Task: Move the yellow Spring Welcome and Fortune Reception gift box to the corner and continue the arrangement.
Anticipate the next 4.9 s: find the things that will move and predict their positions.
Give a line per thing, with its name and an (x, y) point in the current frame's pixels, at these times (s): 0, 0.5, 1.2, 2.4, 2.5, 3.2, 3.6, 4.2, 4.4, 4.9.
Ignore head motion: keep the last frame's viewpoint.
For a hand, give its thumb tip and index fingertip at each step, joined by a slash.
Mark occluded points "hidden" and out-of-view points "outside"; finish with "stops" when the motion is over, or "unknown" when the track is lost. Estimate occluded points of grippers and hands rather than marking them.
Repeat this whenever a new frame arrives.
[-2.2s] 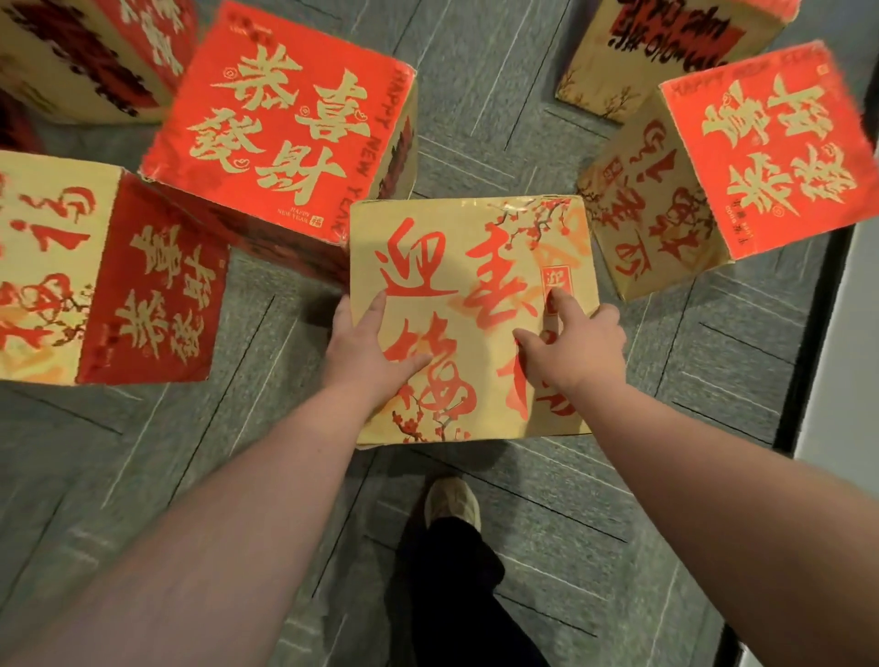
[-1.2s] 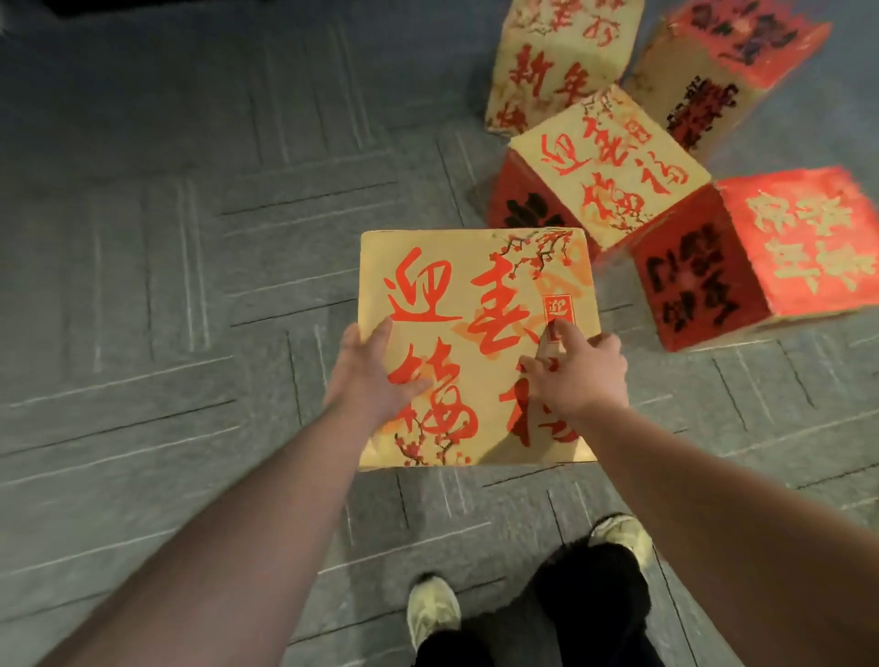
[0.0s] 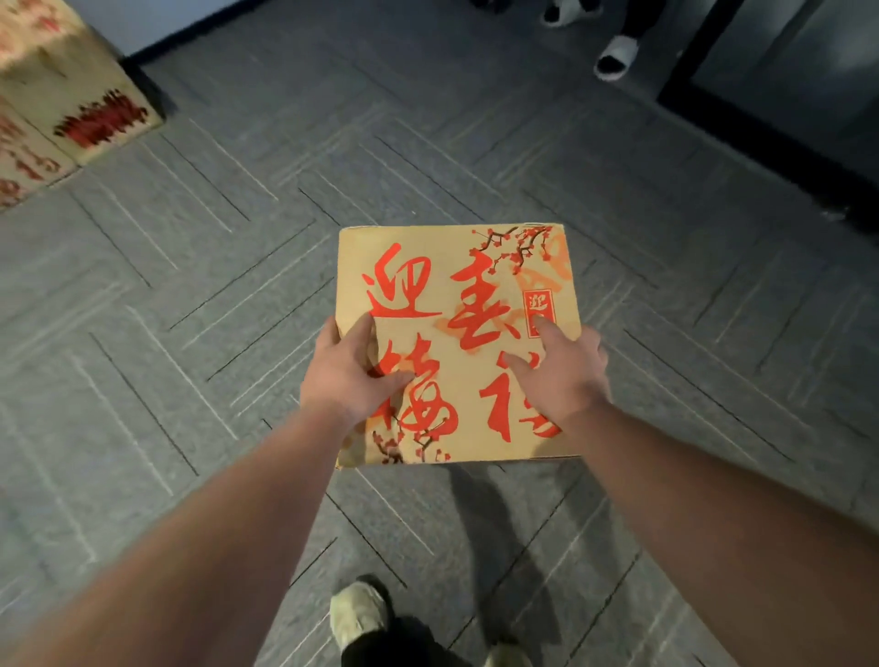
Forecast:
yellow gift box with red calligraphy: (457, 344) (330, 295) (208, 247) outside outside outside outside outside outside outside
left hand: (413, 366)/(370, 305) (158, 256)/(116, 214) outside outside outside outside outside outside outside outside
right hand: (506, 343)/(540, 308) (251, 226)/(286, 197) (37, 103)/(68, 82) outside outside outside outside outside outside outside

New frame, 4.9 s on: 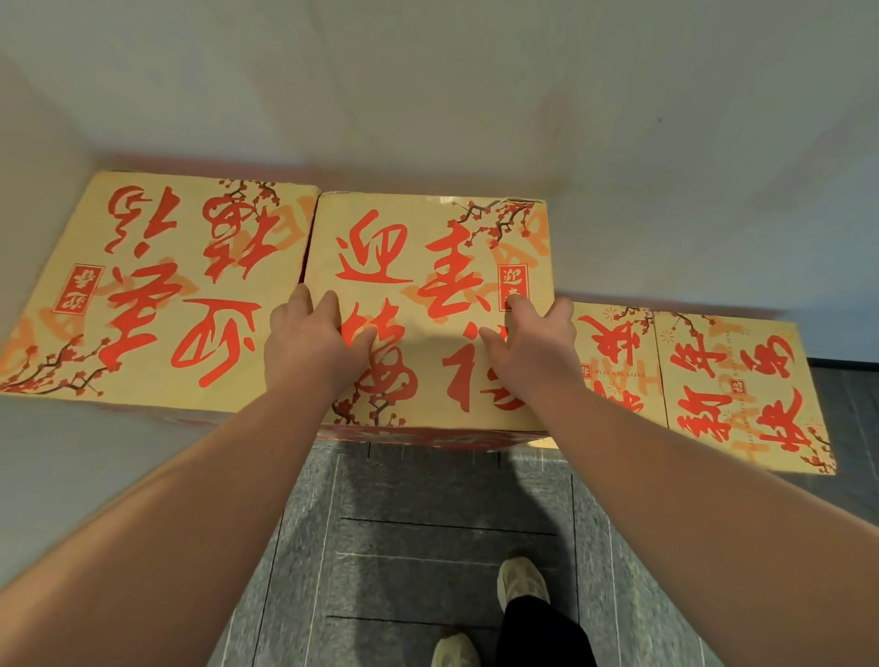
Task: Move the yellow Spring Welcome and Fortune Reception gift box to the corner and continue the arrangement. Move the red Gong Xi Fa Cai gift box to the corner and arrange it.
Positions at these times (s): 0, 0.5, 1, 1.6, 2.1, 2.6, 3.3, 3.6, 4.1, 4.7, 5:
yellow gift box with red calligraphy: (429, 315) (427, 307) (423, 300) (422, 282) (428, 257) (428, 257) hidden hidden hidden hidden hidden
left hand: (375, 322)/(333, 306) (372, 324)/(331, 297) (373, 327)/(334, 288) (376, 376)/(341, 334) (342, 567)/(295, 527) outside unknown
right hand: (482, 324)/(509, 292) (477, 321)/(507, 293) (478, 323)/(509, 287) (470, 380)/(482, 336) (436, 531)/(432, 469) outside unknown

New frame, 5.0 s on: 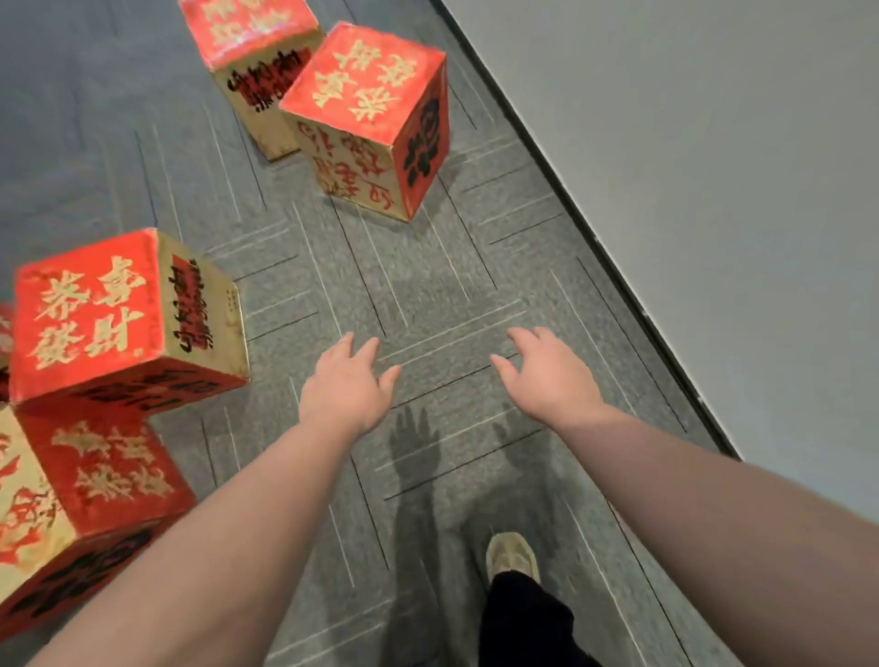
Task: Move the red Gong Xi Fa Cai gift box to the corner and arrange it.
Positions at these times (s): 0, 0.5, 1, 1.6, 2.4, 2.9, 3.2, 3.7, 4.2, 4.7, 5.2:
red-topped Gong Xi Fa Cai gift box: (371, 116) (371, 116) (371, 116) (389, 139) (395, 152) (467, 143) (516, 159) (654, 240) outside hidden hidden
left hand: (398, 360)/(372, 331) (337, 158)/(318, 145) (310, 68)/(292, 54) (325, 63)/(310, 40) (341, 88)/(337, 58) (412, 33)/(427, 2) (461, 3)/outside outside unknown
right hand: (495, 354)/(511, 332) (422, 147)/(440, 136) (371, 81)/(391, 71) (371, 79)/(396, 61) (383, 97)/(415, 84) (450, 65)/(495, 65) (495, 64)/(558, 74) (679, 83)/(850, 157) unknown

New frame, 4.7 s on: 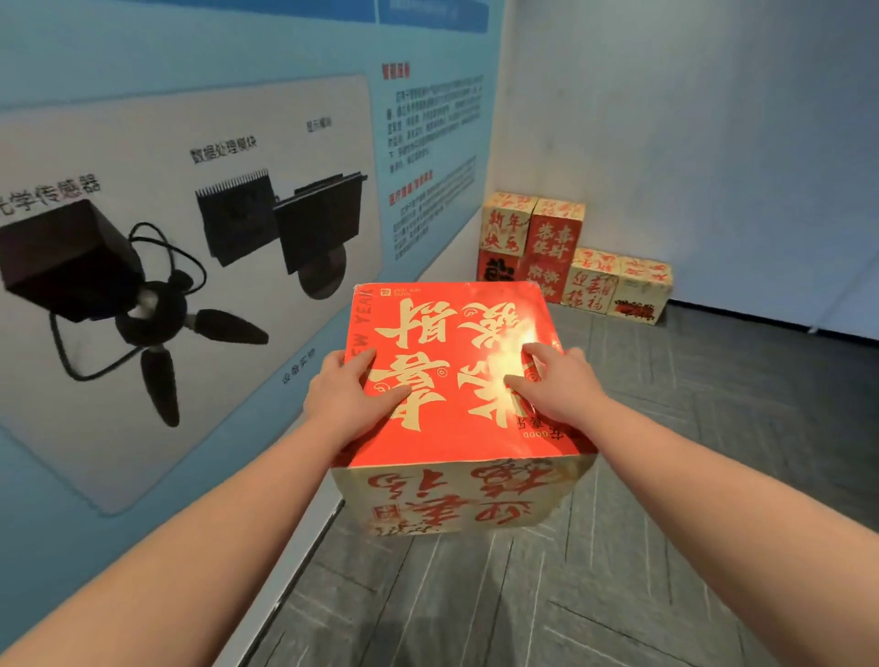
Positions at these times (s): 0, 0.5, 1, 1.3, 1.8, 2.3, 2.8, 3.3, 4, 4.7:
red-topped Gong Xi Fa Cai gift box: (460, 396) (521, 274) (562, 214) (581, 195) (636, 180) (658, 163) (667, 161) (659, 180) (636, 213) (629, 215)
left hand: (409, 381)/(370, 342) (487, 254)/(464, 232) (536, 201)/(517, 186) (561, 183)/(548, 172) (619, 171)/(610, 164) (641, 156)/(631, 151) (653, 156)/(647, 152) (643, 178)/(637, 174) (622, 211)/(616, 206) (614, 215)/(609, 210)
right hand: (504, 374)/(522, 343) (564, 262)/(583, 250) (592, 212)/(606, 206) (609, 193)/(625, 191) (663, 180)/(675, 180) (678, 162)/(688, 162) (686, 163)/(696, 163) (675, 185)/(681, 184) (650, 217)/(654, 217) (645, 219)/(648, 218)

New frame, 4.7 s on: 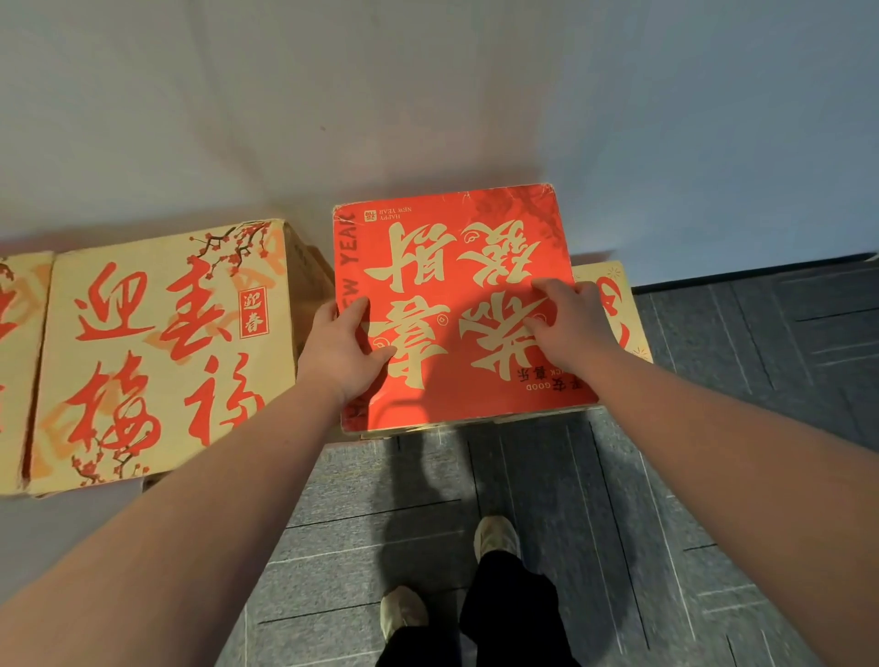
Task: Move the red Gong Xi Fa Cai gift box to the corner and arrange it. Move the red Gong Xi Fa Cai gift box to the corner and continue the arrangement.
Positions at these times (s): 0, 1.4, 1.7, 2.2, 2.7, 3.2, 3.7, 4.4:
red-topped Gong Xi Fa Cai gift box: (457, 307) (405, 317) (403, 336) (426, 422) (426, 422) hidden hidden hidden
left hand: (395, 342)/(363, 292) (343, 361)/(310, 317) (328, 340)/(299, 299) outside unknown
right hand: (528, 308)/(537, 275) (473, 320)/(483, 285) (467, 320)/(472, 286) (286, 388)/(328, 274) unknown

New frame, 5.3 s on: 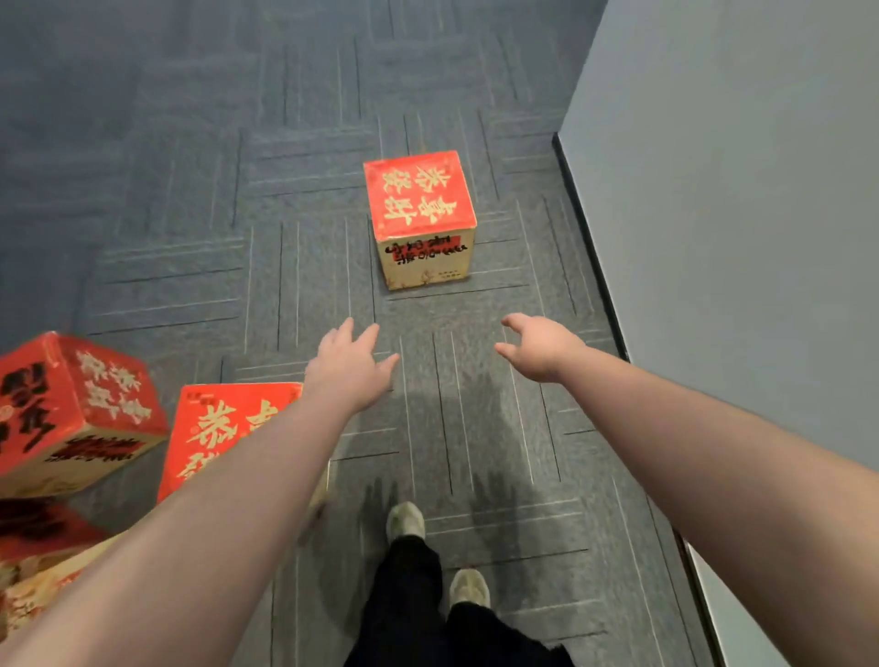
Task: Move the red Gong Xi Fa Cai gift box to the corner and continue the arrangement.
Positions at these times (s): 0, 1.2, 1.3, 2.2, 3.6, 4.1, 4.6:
red-topped Gong Xi Fa Cai gift box: (422, 217) (422, 217) (423, 216) (412, 209) outside outside outside
left hand: (396, 349)/(372, 319) (405, 177)/(382, 164) (406, 182)/(383, 167) (379, 180)/(352, 167) outside outside unknown
right hand: (497, 341)/(508, 318) (441, 174)/(453, 156) (440, 180)/(452, 161) (420, 166)/(428, 145) outside outside unknown

